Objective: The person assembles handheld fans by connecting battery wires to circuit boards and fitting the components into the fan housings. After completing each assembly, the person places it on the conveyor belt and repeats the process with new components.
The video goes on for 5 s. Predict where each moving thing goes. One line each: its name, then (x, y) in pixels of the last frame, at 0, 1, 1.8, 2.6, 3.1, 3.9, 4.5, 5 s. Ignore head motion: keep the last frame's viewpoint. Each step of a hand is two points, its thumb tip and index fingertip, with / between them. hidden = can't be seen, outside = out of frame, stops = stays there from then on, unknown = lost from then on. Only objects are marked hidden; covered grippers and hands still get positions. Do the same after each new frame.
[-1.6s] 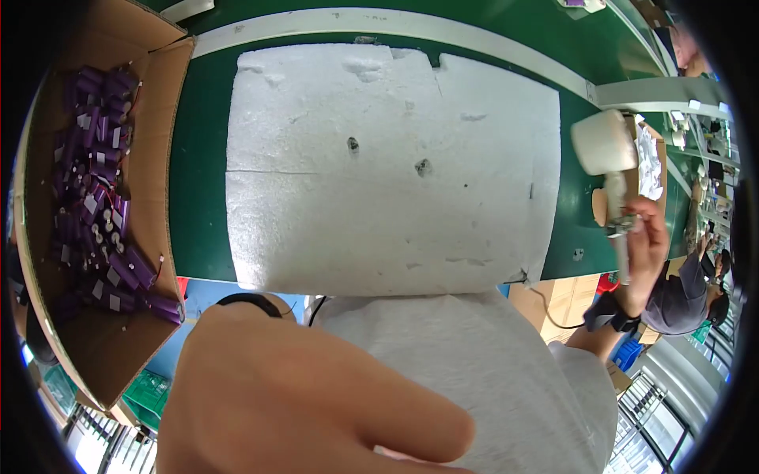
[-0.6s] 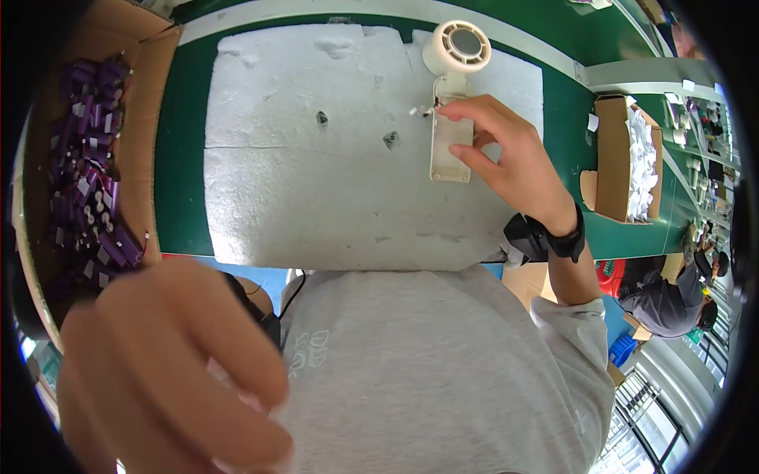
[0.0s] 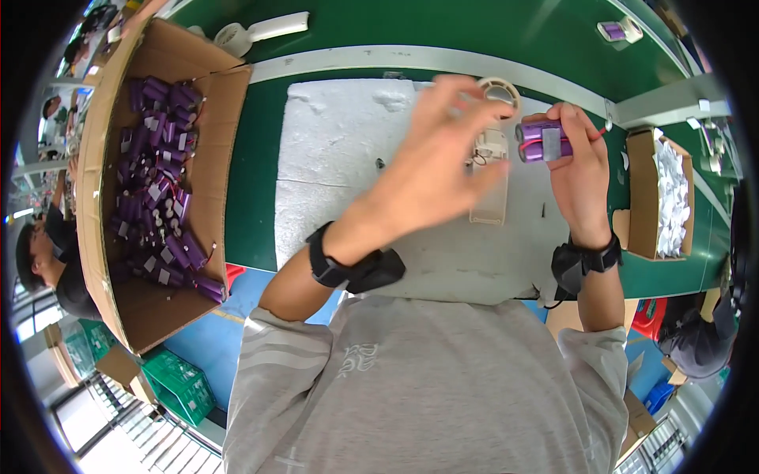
purple battery pack: (544, 141) (511, 189) (516, 201) (521, 198) (519, 198) (516, 195) (517, 183) (517, 182)
small green circuit board: (479, 158) (465, 159) (458, 146) (463, 142) (467, 140) (477, 136) (482, 138) (488, 138)
left hand: (498, 166)/(510, 105) (460, 180)/(475, 161) (461, 167)/(475, 158) (480, 158)/(476, 155) (469, 167)/(481, 143) (471, 162)/(483, 134) (470, 159)/(481, 134) (466, 156)/(478, 138)
right hand: (566, 108)/(536, 104) (480, 186)/(482, 176) (491, 171)/(491, 149) (495, 167)/(495, 157) (490, 171)/(489, 161) (487, 167)/(489, 162) (489, 160)/(496, 133) (486, 159)/(490, 127)

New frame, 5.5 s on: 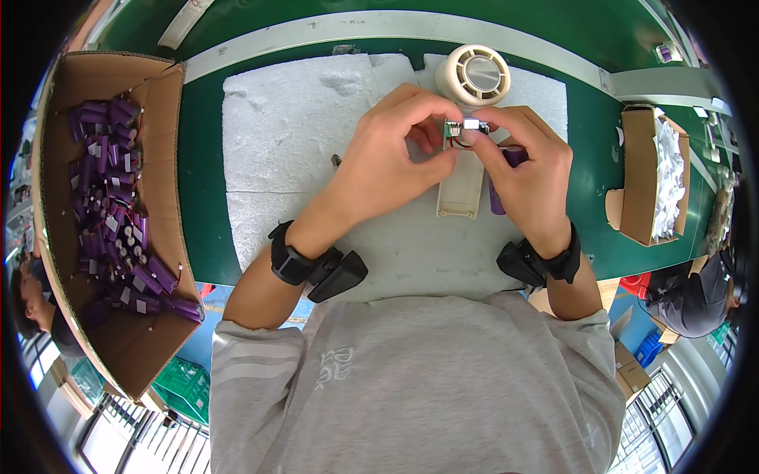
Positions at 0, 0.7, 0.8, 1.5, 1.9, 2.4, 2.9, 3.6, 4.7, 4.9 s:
white handheld fan housing: (467, 128) (475, 130) (474, 129) (484, 128) (449, 118) (407, 110) (408, 110) (400, 111) (370, 110) (371, 106)
purple battery pack: (505, 174) (507, 162) (507, 162) (509, 174) (516, 180) (515, 153) (521, 134) (460, 163) (457, 158) (460, 155)
small green circuit board: (466, 128) (464, 135) (464, 135) hidden hidden (454, 118) (454, 116) hidden (445, 119) (444, 117)
left hand: (445, 148)/(460, 116) (451, 158)/(452, 129) (452, 158)/(452, 129) (452, 144)/(477, 132) (448, 126)/(471, 114) (432, 122)/(459, 101) (446, 131)/(458, 106) (437, 130)/(454, 104) (439, 152)/(455, 108) (440, 152)/(454, 107)
right hand: (469, 137)/(474, 111) (477, 141)/(477, 125) (477, 142)/(477, 125) (480, 144)/(493, 145) (496, 122)/(488, 145) (544, 176)/(485, 113) (547, 178)/(494, 93) (464, 198)/(452, 134) (462, 197)/(458, 157) (462, 189)/(463, 147)

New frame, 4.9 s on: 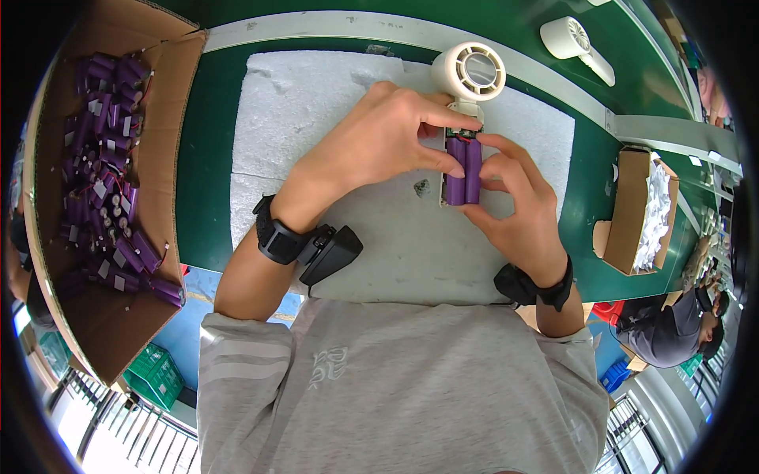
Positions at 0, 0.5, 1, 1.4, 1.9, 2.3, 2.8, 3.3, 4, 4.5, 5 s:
white handheld fan housing: (465, 120) (477, 129) (533, 53) (658, 85) stops
purple battery pack: (463, 171) (459, 173) (510, 86) (540, 68) (575, 50) (599, 38) stops
white handheld fan housing: outside outside outside outside (472, 52) (451, 215) (473, 185) (472, 177) (480, 142) stops
purple battery pack: hidden hidden hidden hidden hidden hidden hidden (187, 74) (518, 165) (488, 193) (487, 196)
small green circuit board: hidden hidden hidden outside (468, 48) (444, 172) (447, 165) (444, 168) (453, 143) (450, 157) hidden
left hand: (453, 166)/(474, 125) (447, 170)/(471, 128) (463, 152)/(488, 99) (451, 138)/(472, 107) (402, 38)/(388, 13) (151, 98)/(134, 96) (181, 107)/(164, 92) (209, 98)/(190, 63) (456, 175)/(462, 144) (441, 173)/(459, 155) (444, 176)/(465, 170)
right hand: (465, 204)/(475, 164) (458, 193)/(466, 142) (508, 117)/(530, 73) outside (525, 38)/outside (502, 162)/(493, 100) (492, 155)/(497, 99) (531, 166)/(526, 125) (485, 162)/(493, 157) (474, 180)/(478, 167) (477, 185)/(477, 166)

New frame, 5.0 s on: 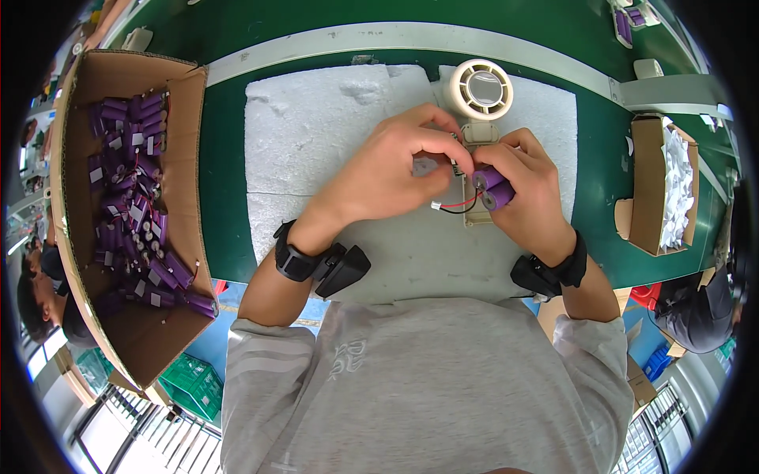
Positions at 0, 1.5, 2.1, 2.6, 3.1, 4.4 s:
purple battery pack: (493, 187) (522, 176) (516, 174) (513, 174) (517, 175) (514, 161)
small green circuit board: hidden hidden (445, 137) (454, 136) (466, 134) (479, 138)
left hand: (445, 173)/(464, 164) (459, 156)/(460, 152) (454, 167)/(463, 138) (445, 161)/(460, 134) (448, 156)/(467, 127) (462, 160)/(471, 134)
right hand: (484, 177)/(476, 159) (480, 157)/(478, 146) (475, 164)/(472, 153) (474, 163)/(472, 154) (475, 159)/(478, 146) (476, 151)/(484, 122)

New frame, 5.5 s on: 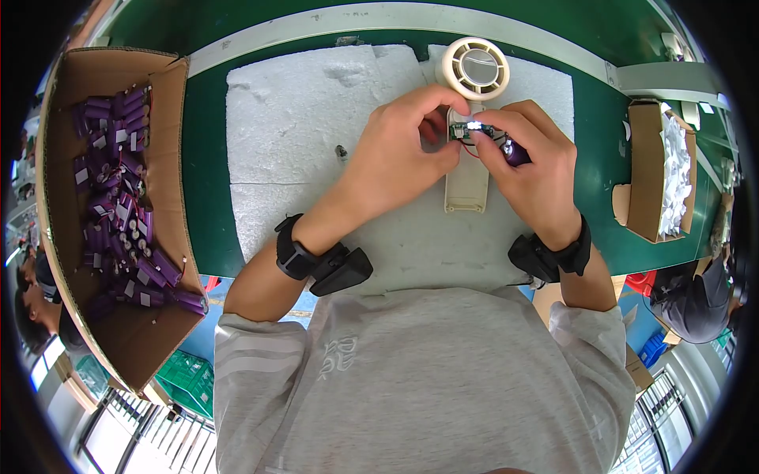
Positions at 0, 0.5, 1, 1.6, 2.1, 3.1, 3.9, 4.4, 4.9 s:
white handheld fan housing: (471, 121) (460, 127) (465, 122) (428, 66) (424, 91) (450, 85) (460, 83) (442, 94) (426, 89)
purple battery pack: (514, 150) (509, 152) (513, 163) (483, 139) (485, 140) (493, 139) (489, 181) (472, 171) (452, 159)
small green circuit board: (467, 129) (466, 130) (474, 134) (440, 107) (442, 107) (439, 104) (446, 108) (453, 107) (452, 108)
left hand: (455, 148)/(462, 115) (454, 144)/(462, 114) (447, 132)/(475, 121) (421, 122)/(449, 100) (428, 120)/(450, 99) (423, 118)/(447, 98) (436, 124)/(451, 96) stops
right hand: (481, 136)/(480, 116) (478, 135)/(480, 118) (487, 177)/(483, 121) (513, 143)/(511, 131) (504, 157)/(506, 147) (549, 111)/(545, 101) (497, 214)/(463, 134) (485, 203)/(466, 129) (458, 192)/(453, 142)

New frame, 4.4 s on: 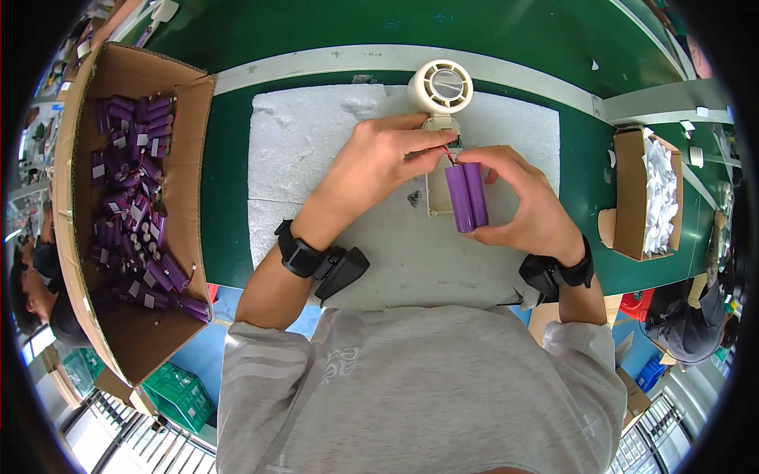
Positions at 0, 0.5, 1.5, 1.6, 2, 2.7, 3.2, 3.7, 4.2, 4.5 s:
white handheld fan housing: (441, 133) (431, 130) (399, 142) (397, 146) (385, 158) outside stops
purple battery pack: (466, 197) (449, 186) (423, 183) (420, 185) (408, 198) outside stops
white handheld fan housing: outside outside outside outside outside outside (434, 129) (465, 118) stops
purple battery pack: hidden hidden hidden hidden hidden hidden (161, 113) (280, 88) (567, 137) (516, 146)
left hand: (432, 155)/(448, 133) (435, 152)/(448, 133) (435, 173)/(452, 131) (434, 173)/(452, 131) (443, 166)/(457, 123) (263, 53)/(231, 42) (168, 121)/(148, 118) (201, 83)/(200, 55) (447, 168)/(456, 130) (458, 214)/(471, 188)
right hand: (478, 228)/(462, 162) (455, 218)/(451, 173) (447, 205)/(446, 143) (448, 204)/(446, 143) (451, 198)/(450, 147) outside (492, 87)/(456, 62) (475, 142)/(465, 51) (516, 155)/(528, 141) (490, 151)/(507, 148)

